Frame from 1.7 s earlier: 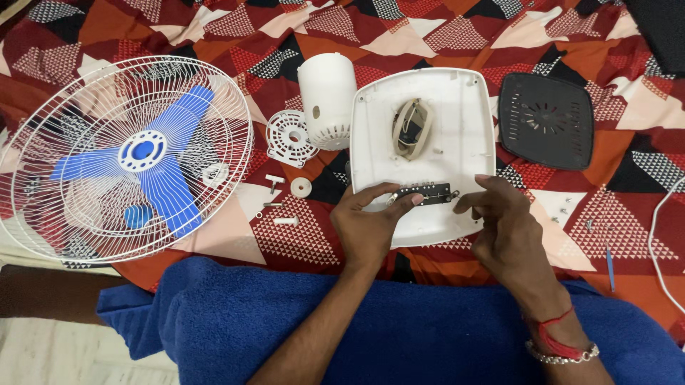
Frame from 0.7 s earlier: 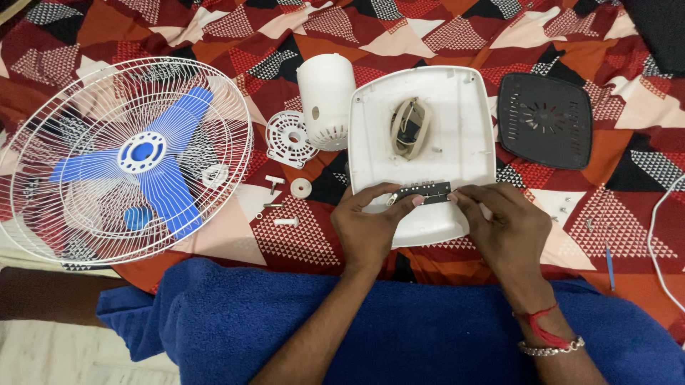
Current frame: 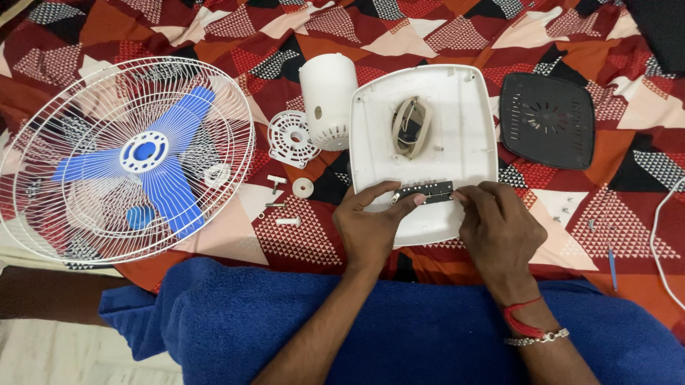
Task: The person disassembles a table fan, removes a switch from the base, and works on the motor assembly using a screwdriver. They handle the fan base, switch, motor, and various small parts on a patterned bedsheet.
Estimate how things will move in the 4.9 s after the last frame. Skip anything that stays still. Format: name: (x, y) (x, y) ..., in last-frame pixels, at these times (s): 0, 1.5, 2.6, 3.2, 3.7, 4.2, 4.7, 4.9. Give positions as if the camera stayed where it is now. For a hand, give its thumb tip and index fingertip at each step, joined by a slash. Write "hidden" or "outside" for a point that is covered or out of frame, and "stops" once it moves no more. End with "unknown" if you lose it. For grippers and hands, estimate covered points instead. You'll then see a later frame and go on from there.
small blue screwdriver: hidden hidden hidden hidden hidden hidden (526, 202) (515, 218)
small silver screw: (454, 195) hidden (581, 199) (572, 197) (570, 196) stops
left hand: (422, 199)/(399, 186) (420, 200)/(395, 181) (417, 199)/(388, 179) (418, 201)/(391, 183) (418, 201)/(389, 181) (418, 199)/(390, 180) (414, 196)/(388, 180) (404, 190)/(385, 179)
right hand: (465, 193)/(465, 189) (461, 200)/(458, 188) (588, 202)/(595, 195) (580, 200)/(588, 188) (577, 187)/(578, 186) (622, 174)/(634, 173) (523, 219)/(526, 211) (517, 226)/(528, 217)

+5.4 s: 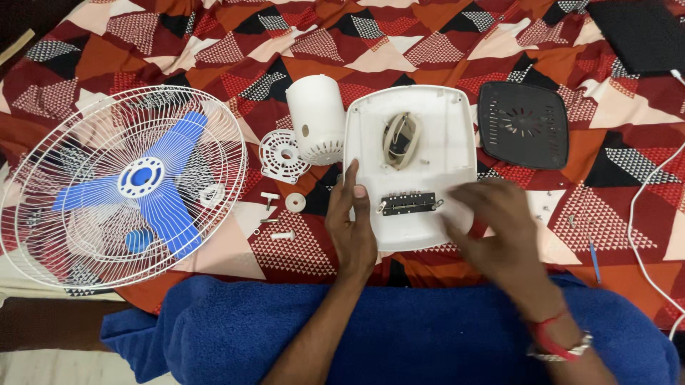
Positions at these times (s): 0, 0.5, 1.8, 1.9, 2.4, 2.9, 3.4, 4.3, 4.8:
white fan base with stand: (410, 167) (417, 171) (407, 171) (407, 172) (407, 174) (408, 174) (410, 173) (437, 191) (470, 188)
black switch with blue buttons: (408, 203) (406, 208) (549, 186) (554, 183) (603, 174) (599, 168) stops
left hand: (361, 187)/(355, 161) (357, 188)/(356, 164) (343, 184)/(356, 176) (343, 185)/(355, 177) (343, 184)/(355, 177) (343, 185)/(356, 178) (344, 186)/(357, 178) (394, 220)/(392, 190) (450, 257)/(429, 200)
right hand: (449, 221)/(455, 197) (412, 222)/(408, 191) (558, 186)/(557, 178) (558, 186)/(560, 179) (610, 178)/(603, 178) (603, 173)/(606, 173) (616, 160)/(612, 159) (472, 201)/(476, 192) (505, 183)/(518, 169)

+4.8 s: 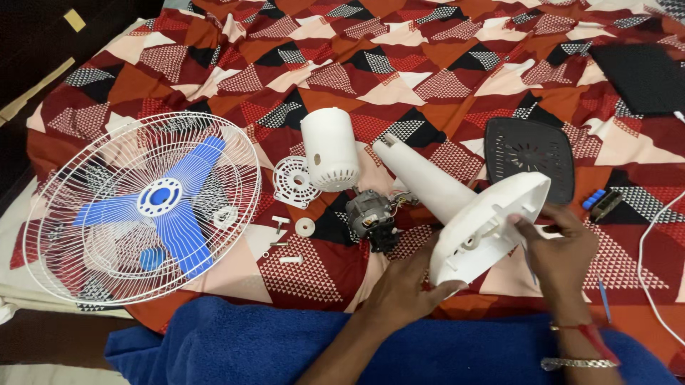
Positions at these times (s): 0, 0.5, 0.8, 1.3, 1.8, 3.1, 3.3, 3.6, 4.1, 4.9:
white fan base with stand: (479, 219) (494, 228) (506, 239) (568, 172) (562, 127) (566, 133) stops
small blue screwdriver: (530, 265) (530, 265) (530, 265) (530, 265) (530, 265) (530, 265) (530, 265) (535, 267) (487, 228) (423, 239)
left hand: (460, 288)/(440, 230) (485, 318)/(454, 242) (490, 313)/(478, 267) (410, 245)/(396, 206) (397, 241)/(351, 202) (400, 242)/(351, 200) (399, 243)/(350, 199) (400, 245)/(351, 199) (398, 242)/(350, 196) (366, 232)/(345, 210)
right hand: (515, 216)/(528, 203) (512, 208)/(544, 176) (498, 234)/(547, 175) (533, 188)/(567, 138) (591, 154)/(580, 130) (558, 224)/(564, 225) (568, 251)/(583, 253) (541, 267)/(546, 263) (488, 228)/(480, 225) (421, 240)/(417, 240)

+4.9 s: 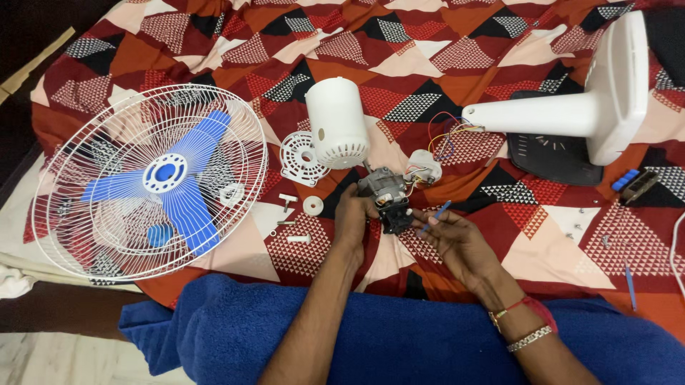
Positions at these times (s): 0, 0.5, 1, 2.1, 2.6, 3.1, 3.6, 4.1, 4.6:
gray metal fan motor: (387, 197) (397, 220) (391, 221) (391, 224) (400, 227) (405, 229) (415, 224) (411, 226) (406, 234)
small blue screwdriver: (436, 217) (447, 238) (431, 242) (432, 249) (447, 228) (458, 216) (479, 210) (470, 222) (476, 225)
left hand: (376, 210)/(354, 188) (385, 229)/(370, 208) (400, 253)/(370, 201) (375, 216)/(359, 199) (386, 227)/(365, 197) (372, 267)/(384, 196) (412, 256)/(399, 193) (412, 261)/(393, 217) (370, 283)/(396, 203)
right hand: (433, 219)/(429, 219) (446, 244)/(443, 244) (439, 253)/(429, 236) (412, 256)/(414, 233) (441, 225)/(435, 238) (454, 216)/(457, 235) (485, 207)/(471, 202) (482, 222)/(465, 216) (484, 226)/(475, 219)

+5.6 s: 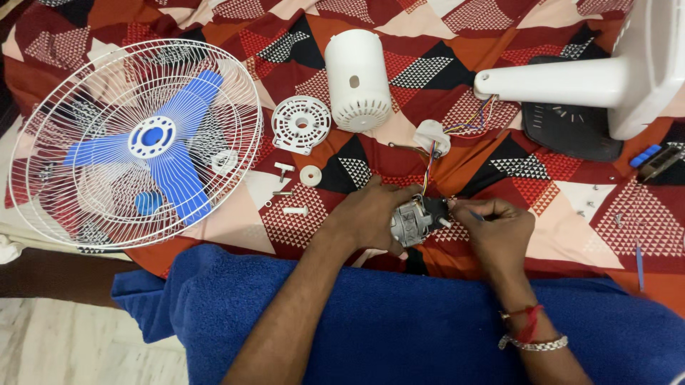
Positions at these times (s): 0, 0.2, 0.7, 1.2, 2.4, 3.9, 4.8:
left hand: (398, 262)/(419, 188) (398, 256)/(417, 187) (397, 255)/(416, 187) (414, 256)/(420, 184) (409, 256)/(429, 196) (418, 249)/(434, 195) (418, 252)/(431, 195)
right hand: (457, 204)/(461, 209) (457, 207)/(464, 215) (457, 205)/(465, 217) (455, 204)/(464, 217) (453, 196)/(471, 223) (445, 200)/(468, 215) (465, 211)/(470, 225)

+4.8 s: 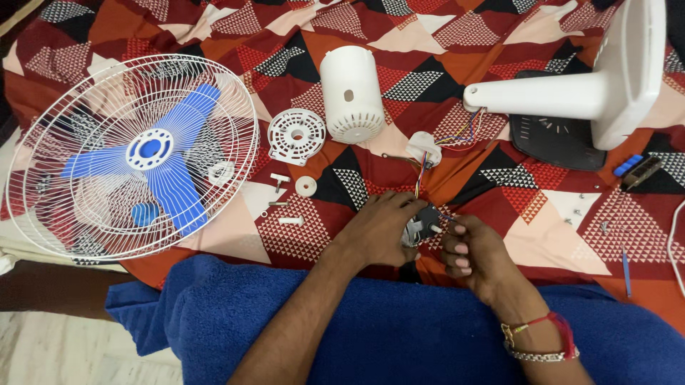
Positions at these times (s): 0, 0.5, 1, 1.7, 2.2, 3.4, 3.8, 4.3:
right hand: (456, 219)/(461, 232) (466, 214)/(460, 236) (464, 214)/(453, 237) (449, 214)/(453, 230) (449, 215)/(455, 223) (441, 207)/(448, 223) (455, 203)/(459, 230) (446, 208)/(454, 231)

